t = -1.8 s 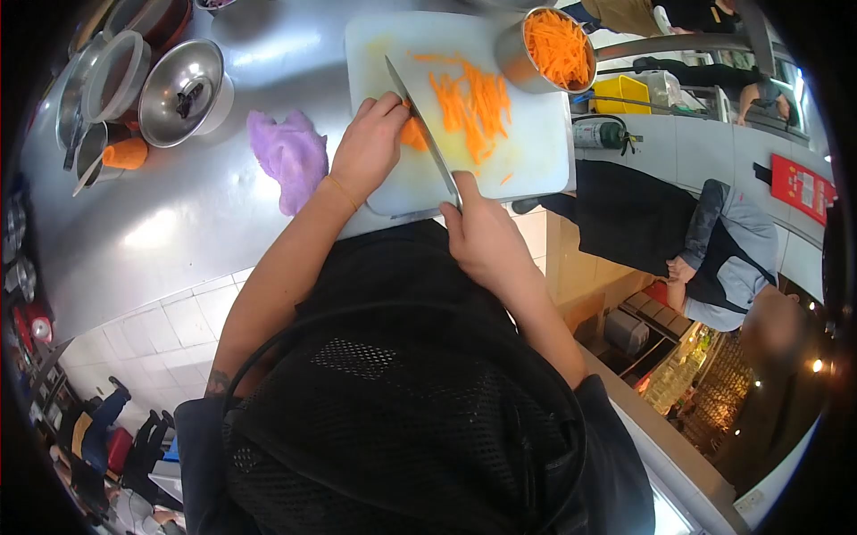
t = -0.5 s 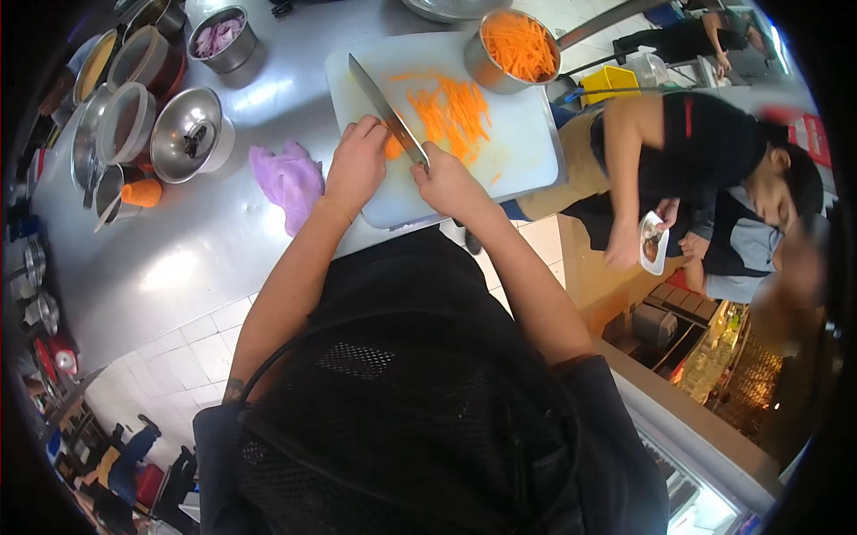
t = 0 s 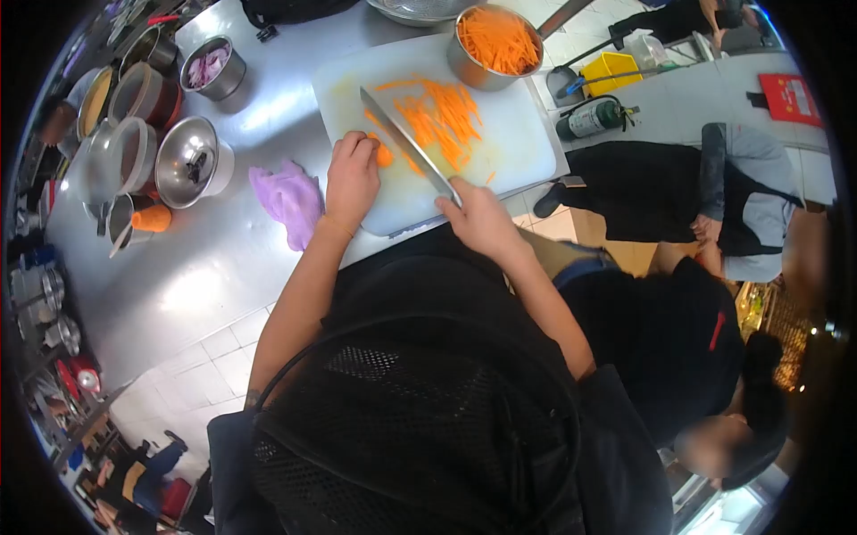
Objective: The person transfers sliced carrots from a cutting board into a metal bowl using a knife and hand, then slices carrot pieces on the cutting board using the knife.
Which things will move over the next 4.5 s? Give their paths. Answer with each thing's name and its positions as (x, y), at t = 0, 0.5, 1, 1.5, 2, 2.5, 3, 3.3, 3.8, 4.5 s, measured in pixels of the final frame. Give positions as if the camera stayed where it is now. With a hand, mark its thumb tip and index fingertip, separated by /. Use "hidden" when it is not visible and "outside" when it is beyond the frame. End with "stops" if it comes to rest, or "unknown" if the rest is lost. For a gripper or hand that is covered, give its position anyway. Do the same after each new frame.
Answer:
steel chef's knife: (410, 146) (452, 131) (423, 148) (438, 140) (439, 137) (435, 144) (421, 127) (425, 140) (405, 126) (450, 93)
stack of carrot slices: (382, 154) (397, 132) (377, 150) stops
left hand: (373, 149)/(378, 139) (394, 140)/(403, 132) (377, 168)/(374, 161) (420, 172)/(427, 159) (424, 171)/(427, 160) (428, 167)/(432, 164) (423, 172)/(427, 167) (421, 171)/(423, 165) (417, 174)/(426, 163) (463, 180)/(454, 117)
right hand: (441, 200)/(453, 192) (471, 196)/(476, 189) (455, 194)/(458, 191) (474, 193)/(480, 189) (467, 195)/(470, 173) (469, 204)/(478, 196) (453, 175)/(461, 168) (459, 197)/(469, 191) (439, 179)/(446, 171) (472, 154)/(474, 131)

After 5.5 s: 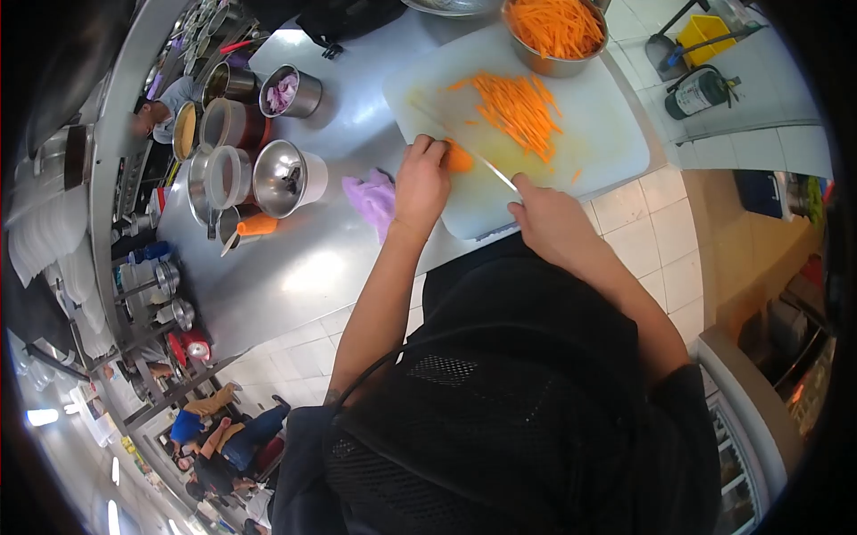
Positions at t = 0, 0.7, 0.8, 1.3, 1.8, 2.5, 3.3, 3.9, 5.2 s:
steel chef's knife: (469, 150) (463, 169) (460, 160) (456, 165) (441, 149) (479, 150) (473, 165) (452, 153) (442, 153)
right hand: (518, 204)/(525, 188) (517, 234)/(524, 219) (510, 213)/(517, 200) (509, 219)/(513, 205) (494, 197)/(498, 187) (531, 208)/(539, 192) (528, 217)/(536, 202) (499, 200)/(511, 189) (494, 194)/(503, 182)

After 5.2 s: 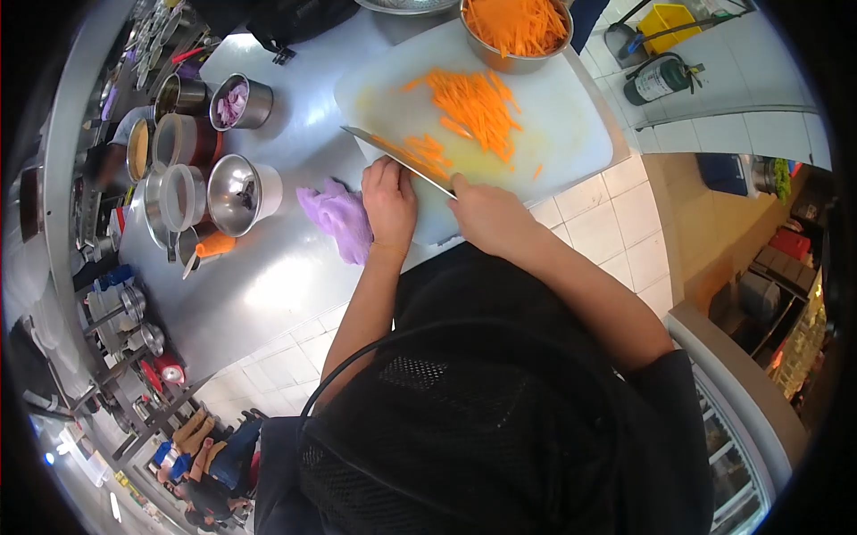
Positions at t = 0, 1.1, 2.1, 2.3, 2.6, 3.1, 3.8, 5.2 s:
steel chef's knife: (399, 159) (385, 156) (388, 140) (431, 122) (420, 128) (433, 133) (423, 135) (409, 130)
stack of carrot slices: (408, 166) (402, 170) (383, 182) (379, 185) (380, 185) (439, 179) hidden hidden
left hand: (402, 170)/(402, 159) (400, 171)/(399, 164) (402, 171)/(402, 164) (423, 166)/(429, 155) (366, 183)/(363, 164) (432, 186)/(438, 168) (441, 180)/(442, 176) (443, 187)/(443, 183)
right hand: (454, 198)/(463, 185) (436, 202)/(447, 192) (436, 180)/(443, 176) (473, 173)/(481, 167) (468, 182)/(477, 177) (472, 187)/(476, 167) (467, 189)/(464, 165) (455, 195)/(445, 162)

